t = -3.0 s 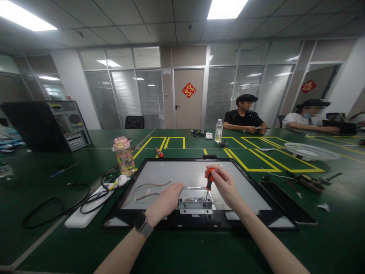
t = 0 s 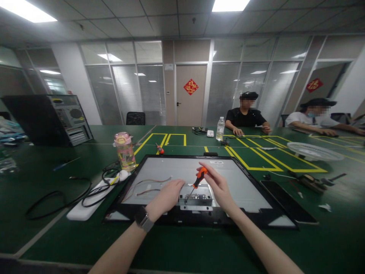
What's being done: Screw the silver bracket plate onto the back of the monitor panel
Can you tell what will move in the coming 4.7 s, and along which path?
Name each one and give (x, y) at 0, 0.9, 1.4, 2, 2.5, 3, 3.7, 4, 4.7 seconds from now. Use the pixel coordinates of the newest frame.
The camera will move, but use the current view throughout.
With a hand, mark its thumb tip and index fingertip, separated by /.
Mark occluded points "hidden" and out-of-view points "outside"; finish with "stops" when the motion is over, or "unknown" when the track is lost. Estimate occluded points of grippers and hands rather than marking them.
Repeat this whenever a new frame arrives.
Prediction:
right hand: (204, 174)/(199, 165) (206, 174)/(200, 164) (205, 175)/(200, 165) (202, 177)/(200, 172) (206, 174)/(200, 169) (206, 175)/(200, 169) (205, 176)/(201, 171) (206, 174)/(200, 165) (203, 175)/(200, 165)

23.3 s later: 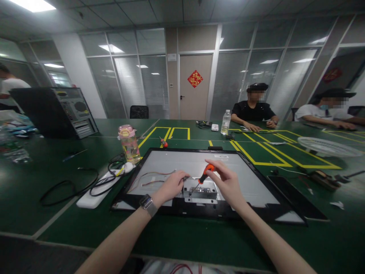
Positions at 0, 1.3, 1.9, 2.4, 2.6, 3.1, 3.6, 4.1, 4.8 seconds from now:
right hand: (209, 171)/(205, 160) (211, 169)/(205, 163) (210, 171)/(205, 168) (212, 168)/(205, 162) (210, 168)/(205, 161) (207, 172)/(205, 164) (211, 169)/(204, 167) (211, 170)/(206, 171) (213, 168)/(206, 165)

